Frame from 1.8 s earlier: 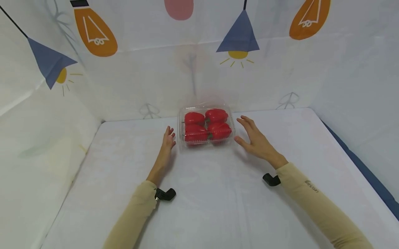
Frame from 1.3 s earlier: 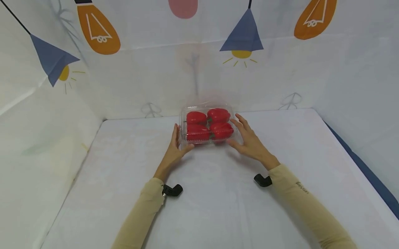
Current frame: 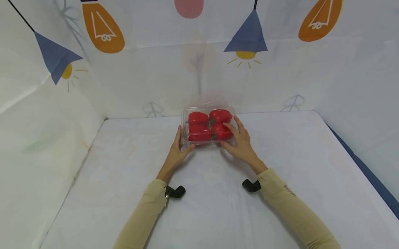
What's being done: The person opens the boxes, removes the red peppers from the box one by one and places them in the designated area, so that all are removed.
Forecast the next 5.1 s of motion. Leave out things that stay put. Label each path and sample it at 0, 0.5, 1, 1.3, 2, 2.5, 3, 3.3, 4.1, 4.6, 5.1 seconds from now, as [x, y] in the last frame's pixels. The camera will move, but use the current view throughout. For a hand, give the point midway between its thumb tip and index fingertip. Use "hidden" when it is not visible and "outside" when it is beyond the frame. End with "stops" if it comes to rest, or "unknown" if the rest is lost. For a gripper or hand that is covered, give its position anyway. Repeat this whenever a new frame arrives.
right hand: [224, 134] [225, 133] [223, 134] [226, 134] [228, 132] [227, 132] [228, 133] [231, 130] [243, 101] [240, 94] [236, 96]

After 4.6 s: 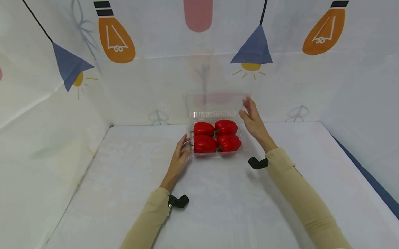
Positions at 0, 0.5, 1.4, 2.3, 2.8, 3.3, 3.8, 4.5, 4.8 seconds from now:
right hand: [245, 103] [241, 105] [242, 122] [232, 144] stops

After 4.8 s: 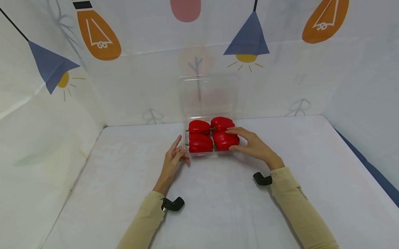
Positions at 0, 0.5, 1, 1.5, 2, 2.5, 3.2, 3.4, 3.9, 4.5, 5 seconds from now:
red bell pepper: [226, 141] [227, 140] [229, 139] [231, 138] [237, 132] [243, 127] [248, 124] [250, 124] [254, 125] stops
right hand: [229, 141] [230, 141] [232, 139] [233, 137] [240, 132] [247, 128] [255, 125] [257, 125] [260, 125] stops

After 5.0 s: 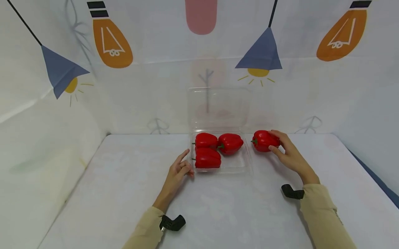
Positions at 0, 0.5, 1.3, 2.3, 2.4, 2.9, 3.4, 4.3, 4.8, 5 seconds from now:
left hand: [190, 159] [190, 159] [190, 158] [189, 163] [189, 165] [188, 167] [191, 169] stops
right hand: [272, 141] [273, 141] [272, 139] [272, 135] [272, 135] [266, 137] [252, 144] [233, 146] [230, 147] [230, 147]

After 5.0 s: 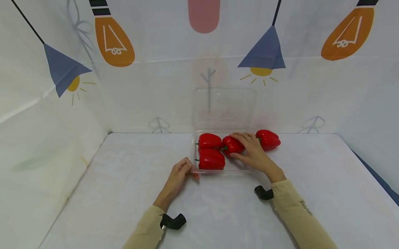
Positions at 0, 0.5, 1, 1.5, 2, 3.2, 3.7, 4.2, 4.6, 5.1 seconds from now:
red bell pepper: [234, 145] [235, 145] [236, 142] [239, 142] [243, 140] [260, 133] [267, 132] [273, 129] [275, 129] [282, 129]
right hand: [232, 147] [233, 146] [235, 144] [238, 143] [242, 140] [261, 132] [268, 131] [275, 128] [276, 129] [283, 128]

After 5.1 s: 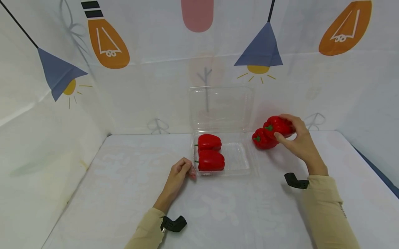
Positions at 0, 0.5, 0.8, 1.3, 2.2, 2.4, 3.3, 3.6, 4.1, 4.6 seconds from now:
red bell pepper: [279, 127] [287, 128] [293, 129] [294, 132] [294, 137] stops
right hand: [282, 126] [290, 126] [295, 127] [297, 129] [297, 134] [297, 134] [294, 135] [296, 134] [297, 133] [298, 131]

